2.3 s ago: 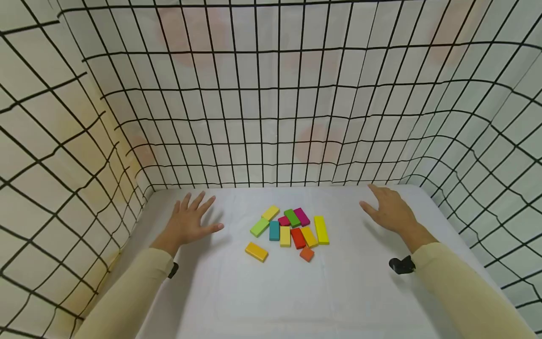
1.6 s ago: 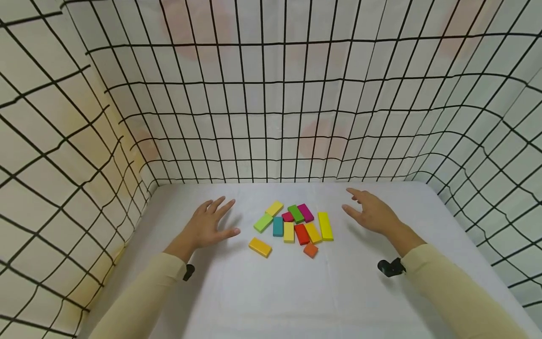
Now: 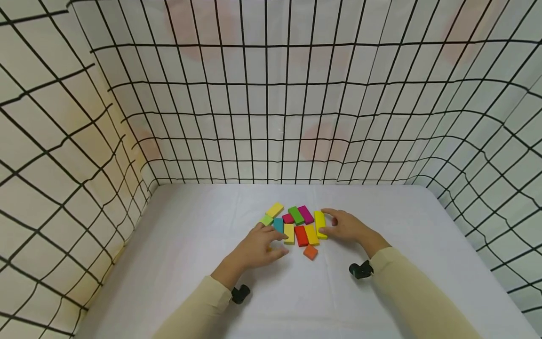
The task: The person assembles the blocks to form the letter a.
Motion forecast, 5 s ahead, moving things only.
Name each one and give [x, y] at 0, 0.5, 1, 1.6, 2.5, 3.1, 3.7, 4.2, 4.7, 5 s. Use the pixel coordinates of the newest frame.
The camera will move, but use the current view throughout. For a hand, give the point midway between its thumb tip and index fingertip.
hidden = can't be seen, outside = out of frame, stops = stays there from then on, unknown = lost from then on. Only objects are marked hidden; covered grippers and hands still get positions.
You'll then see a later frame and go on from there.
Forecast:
small orange square block: [311, 252] [311, 252] [311, 251] [315, 252] [322, 244] [321, 239] stops
left hand: [291, 246] [309, 253] [311, 256] [315, 256] [323, 245] [322, 241] [322, 240] [323, 240] [322, 238] [311, 223]

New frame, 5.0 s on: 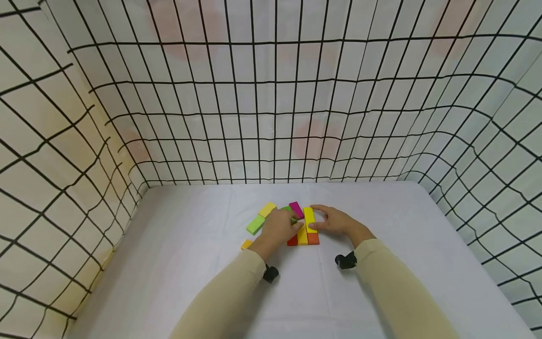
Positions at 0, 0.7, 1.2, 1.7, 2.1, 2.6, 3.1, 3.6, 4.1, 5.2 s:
left hand: [304, 222] [299, 207] [298, 207] [294, 207] [293, 209] [292, 204] [292, 203] [292, 203] [292, 203] [269, 199]

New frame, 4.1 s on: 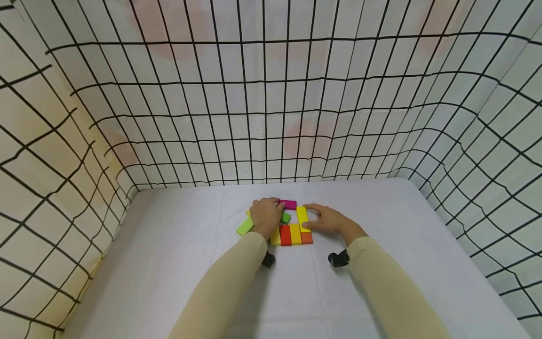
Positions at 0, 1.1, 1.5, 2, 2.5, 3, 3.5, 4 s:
pale yellow block: [248, 213] [248, 213] [257, 209] [262, 206] [265, 206] [268, 205] stops
left hand: [285, 203] [261, 200] [257, 211] [262, 208] [262, 208] [266, 206] stops

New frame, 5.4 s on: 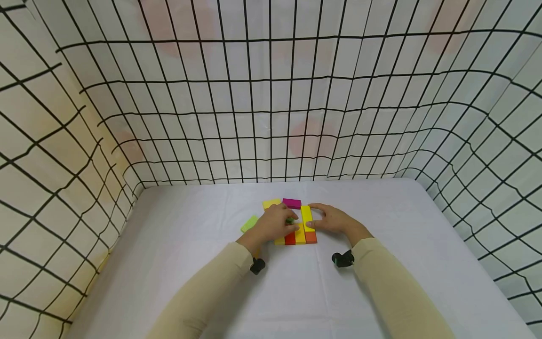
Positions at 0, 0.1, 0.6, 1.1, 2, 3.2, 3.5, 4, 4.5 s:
left hand: [302, 224] [304, 227] [305, 232] [302, 236] [291, 235] [295, 237] [293, 232] [280, 231] [284, 247]

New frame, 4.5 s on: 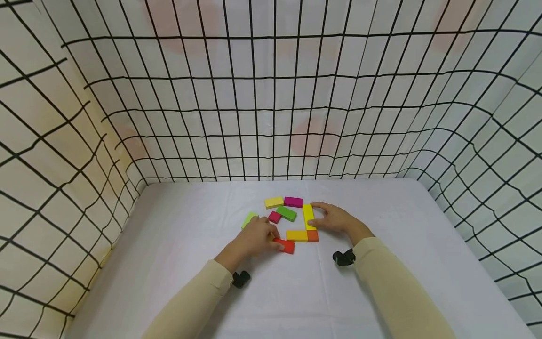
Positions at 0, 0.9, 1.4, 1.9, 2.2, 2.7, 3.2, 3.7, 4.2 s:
red rectangular block: [285, 246] [275, 237] stops
left hand: [284, 244] [276, 237] [277, 235] [277, 236] [277, 236] [277, 235] [265, 220] [251, 212] [246, 217]

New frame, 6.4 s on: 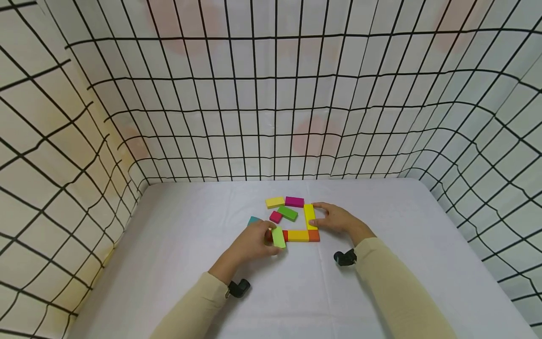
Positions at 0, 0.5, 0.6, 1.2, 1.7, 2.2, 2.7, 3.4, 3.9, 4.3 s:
light green block: [279, 238] [308, 258] [311, 260] [316, 259] [318, 254] stops
left hand: [283, 240] [311, 259] [315, 261] [321, 260] [321, 258] [321, 256] [321, 256] [311, 241] [278, 220] [266, 224]

